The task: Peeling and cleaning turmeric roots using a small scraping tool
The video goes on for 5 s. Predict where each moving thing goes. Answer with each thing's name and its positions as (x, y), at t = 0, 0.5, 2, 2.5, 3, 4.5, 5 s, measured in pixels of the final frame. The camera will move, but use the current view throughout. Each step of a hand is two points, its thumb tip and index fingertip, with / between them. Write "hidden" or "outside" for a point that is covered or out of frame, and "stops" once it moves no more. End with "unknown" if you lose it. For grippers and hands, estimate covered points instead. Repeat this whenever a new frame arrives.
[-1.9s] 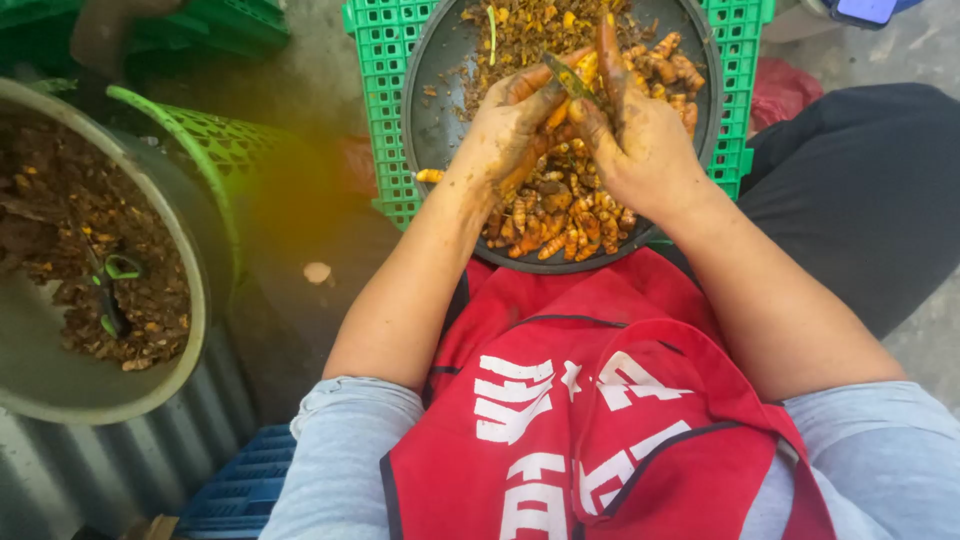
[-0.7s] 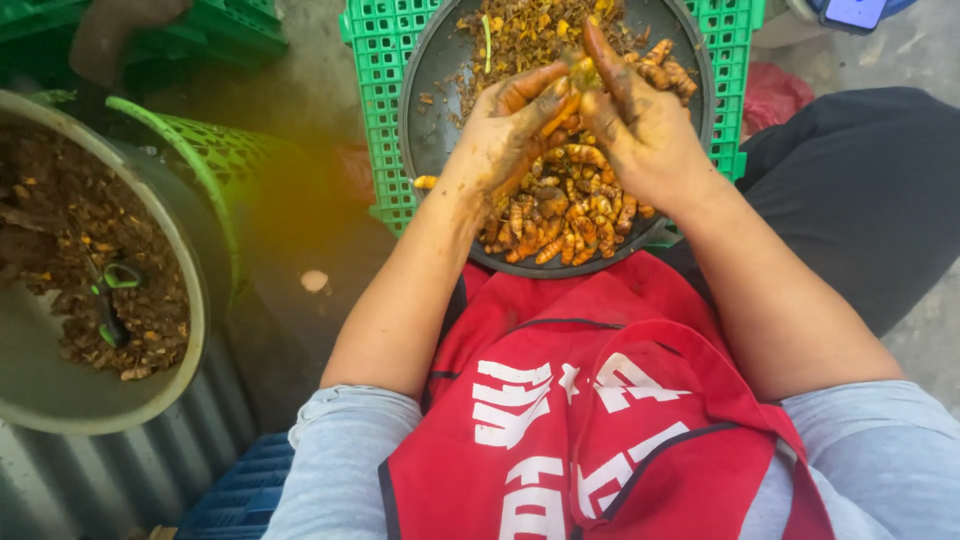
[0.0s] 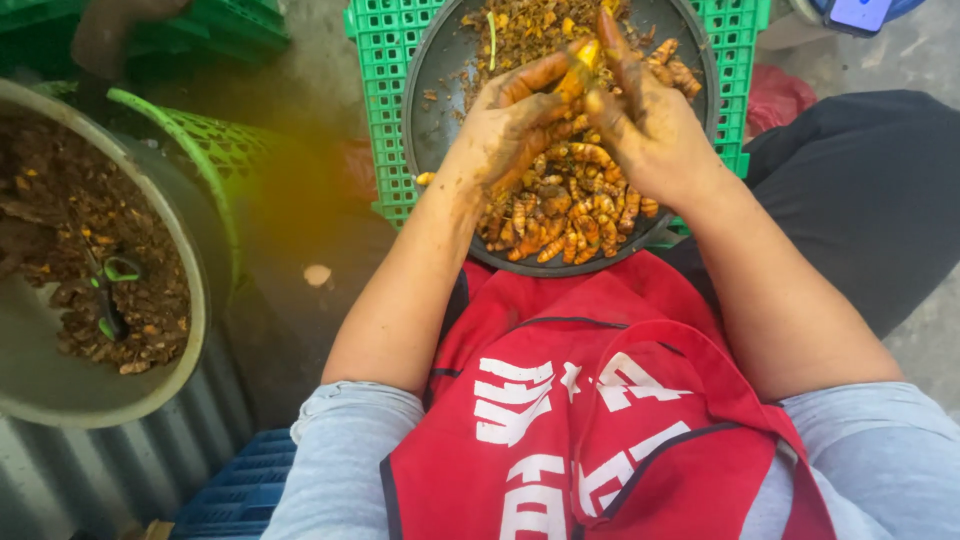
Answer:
small knife with wooden handle: (605, 90) (591, 87) (606, 84) (618, 133) (616, 98) (648, 59) (617, 95)
slender turmeric root: (574, 78) (571, 84) (558, 88) (545, 52) (563, 74) (571, 90) (556, 70)
left hand: (569, 98)/(584, 53) (575, 101)/(590, 58) (559, 108)/(547, 12) (546, 68)/(529, 35) (548, 80)/(563, 55) (555, 80)/(570, 72) (543, 70)/(554, 60)
right hand: (592, 97)/(607, 20) (589, 98)/(596, 31) (593, 88)/(596, 33) (596, 78)/(610, 137) (585, 102)/(609, 13) (623, 53)/outside (586, 96)/(599, 20)

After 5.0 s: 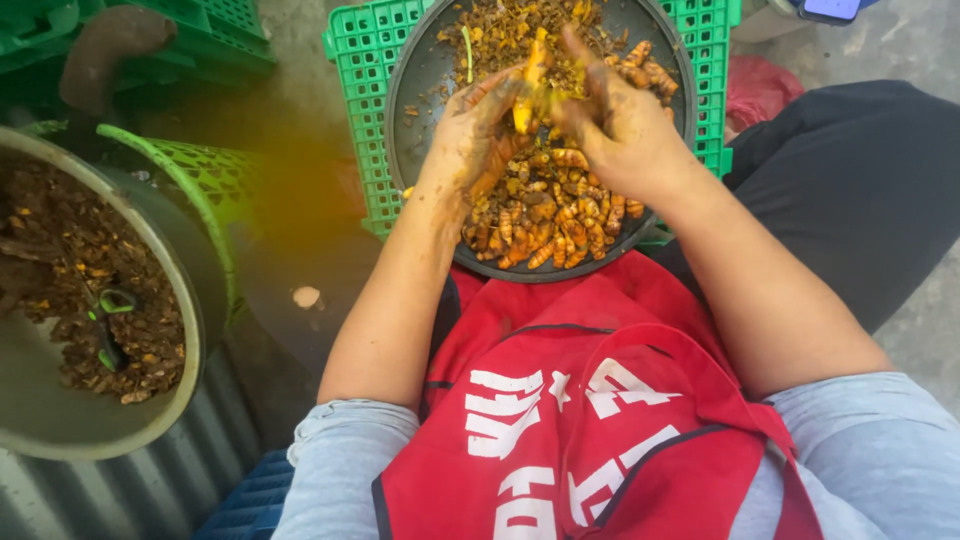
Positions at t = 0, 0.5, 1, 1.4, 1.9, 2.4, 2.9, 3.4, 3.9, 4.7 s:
small knife with wooden handle: (591, 102) (612, 68) (579, 99) (575, 103) (576, 102) (577, 129) (576, 127) (577, 120) (575, 136) (582, 103)
slender turmeric root: (531, 81) (544, 103) (541, 103) (540, 80) (530, 77) (544, 92) (551, 98) (546, 100) (555, 104) (557, 112)
left hand: (518, 82)/(529, 71) (531, 96)/(544, 82) (530, 85)/(553, 67) (527, 87)/(543, 66) (520, 82)/(526, 62) (537, 95)/(551, 55) (546, 99)/(558, 59) (539, 95)/(551, 56) (548, 102)/(547, 69) (549, 101)/(558, 62)
right hand: (560, 105)/(569, 30) (596, 73)/(598, 4) (566, 103)/(560, 39) (567, 106)/(557, 47) (571, 106)/(584, 114) (535, 152)/(585, 135) (535, 162)/(566, 137) (533, 165)/(587, 127) (534, 172)/(589, 147) (534, 167)/(576, 98)

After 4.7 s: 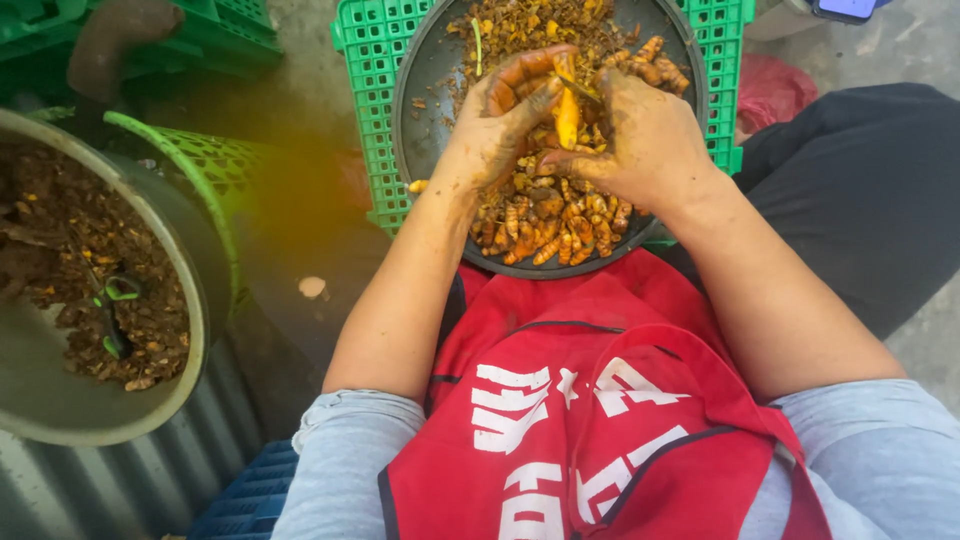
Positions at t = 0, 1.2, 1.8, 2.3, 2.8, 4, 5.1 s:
small knife with wooden handle: (591, 96) (592, 82) (599, 78) (610, 84) (566, 110) (600, 162) (585, 138)
slender turmeric root: (566, 105) (549, 111) (558, 99) (539, 89) (506, 120) (545, 130) (517, 149)
left hand: (558, 93)/(568, 54) (554, 97)/(564, 70) (562, 94)/(568, 64) (555, 95)/(530, 42) (523, 115)/(507, 91) (535, 139)/(523, 121) (532, 164)/(518, 131)
right hand: (541, 160)/(585, 91) (583, 91)/(569, 39) (588, 81)/(571, 33) (585, 88)/(587, 22) (548, 115)/(537, 74) (572, 111)/(570, 115) (553, 141)/(549, 80)

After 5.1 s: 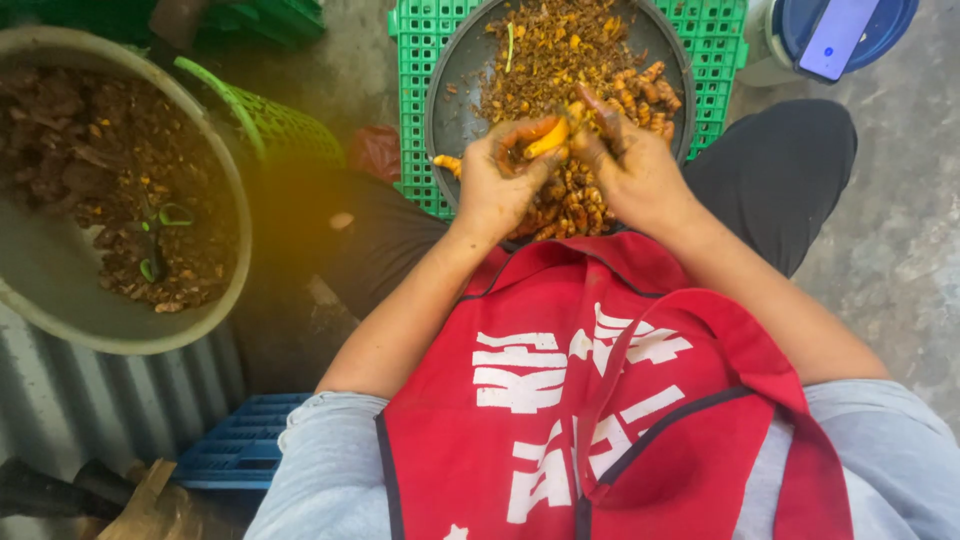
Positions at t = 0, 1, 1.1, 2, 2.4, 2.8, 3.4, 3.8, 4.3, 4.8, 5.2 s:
small knife with wooden handle: (603, 138) (638, 172) (632, 172) (589, 144) (589, 144) (589, 144) (589, 144) (610, 155) (624, 164) (659, 92) (619, 83)
slender turmeric root: (547, 139) (581, 43) outside hidden hidden hidden hidden hidden hidden hidden hidden
left hand: (558, 153)/(550, 125) (593, 32)/(586, 40) outside (537, 170)/(541, 157) (544, 165)/(542, 153) (548, 187)/(536, 116) (544, 165)/(542, 132) (546, 158)/(540, 137) (555, 159)/(556, 144) (531, 169)/(536, 171) (526, 131)/(529, 132)
right hand: (579, 136)/(581, 89) (620, 119)/(602, 127) (614, 121)/(595, 129) (616, 136)/(624, 130) (602, 148)/(609, 138) (593, 152)/(612, 122) (581, 160)/(603, 132) (593, 155)/(615, 128) (614, 160)/(613, 142) (651, 106)/(641, 78) (625, 98)/(608, 56)

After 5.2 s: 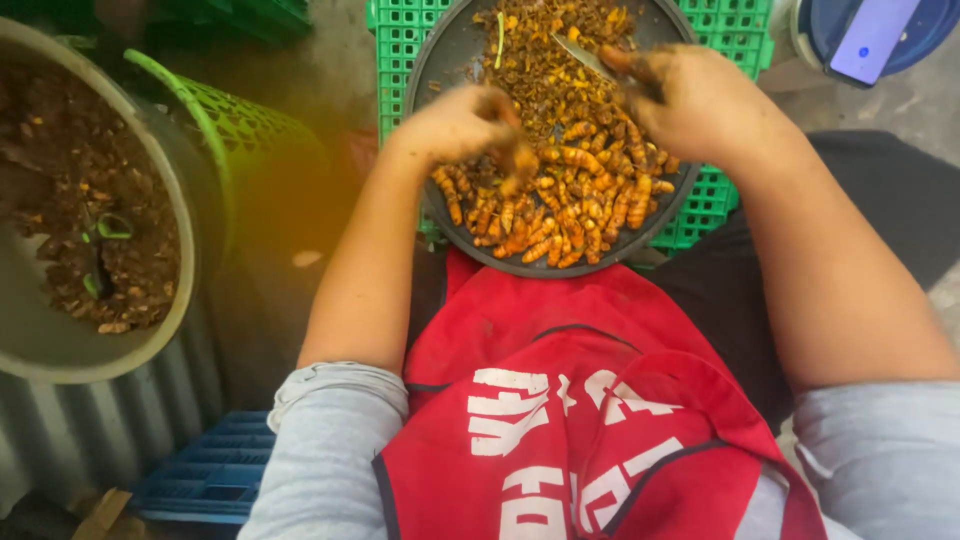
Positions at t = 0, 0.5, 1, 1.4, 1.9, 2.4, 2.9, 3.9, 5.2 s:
small knife with wooden handle: (618, 78) (648, 79) (586, 56) (550, 83) (530, 111) (560, 65) (516, 123) (537, 93) (566, 41)
curved turmeric root: (519, 165) (580, 119) (515, 53) (514, 68) (510, 58) (502, 68) (499, 62) (503, 58) (519, 56)
left hand: (510, 133)/(515, 135) (563, 127)/(575, 119) (512, 61)/(518, 22) (441, 5)/(545, 26) (434, 5)/(536, 18) (414, 7)/(533, 16) (411, 10)/(523, 14) (501, 36)/(544, 13) (517, 15)/(540, 36)
right hand: (625, 96)/(606, 46) (640, 94)/(638, 27) (614, 98)/(585, 32) (584, 134)/(531, 57) (568, 161)/(538, 95) (587, 105)/(561, 30) (539, 168)/(517, 110) (565, 123)/(524, 63) (592, 87)/outside

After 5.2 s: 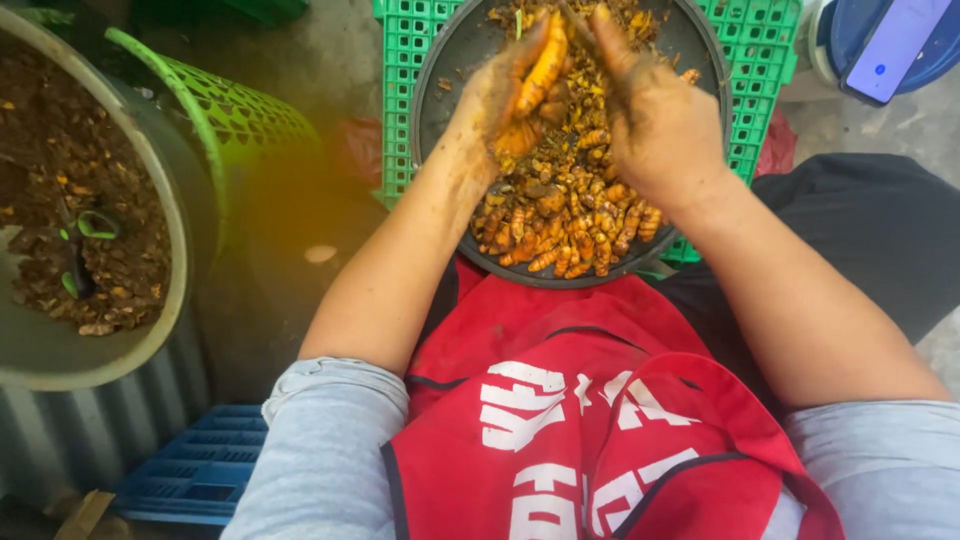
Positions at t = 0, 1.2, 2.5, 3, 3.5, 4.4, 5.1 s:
small knife with wooden handle: (597, 54) (518, 160) (542, 149) (540, 133) (556, 118) (590, 86) (572, 172)
curved turmeric root: (543, 64) (524, 76) (532, 67) (523, 67) (536, 78) (512, 72) (526, 68)
left hand: (546, 23)/(566, 44) (517, 41)/(542, 46) (523, 26)/(562, 35) (511, 27)/(549, 32) (523, 39)/(553, 49) (494, 19)/(517, 42) (564, 81)/(543, 54)
right hand: (620, 103)/(603, 12) (544, 198)/(516, 138) (566, 175)/(524, 111) (567, 176)/(530, 105) (595, 140)/(566, 60) (596, 118)/(594, 41) (562, 172)/(556, 134)

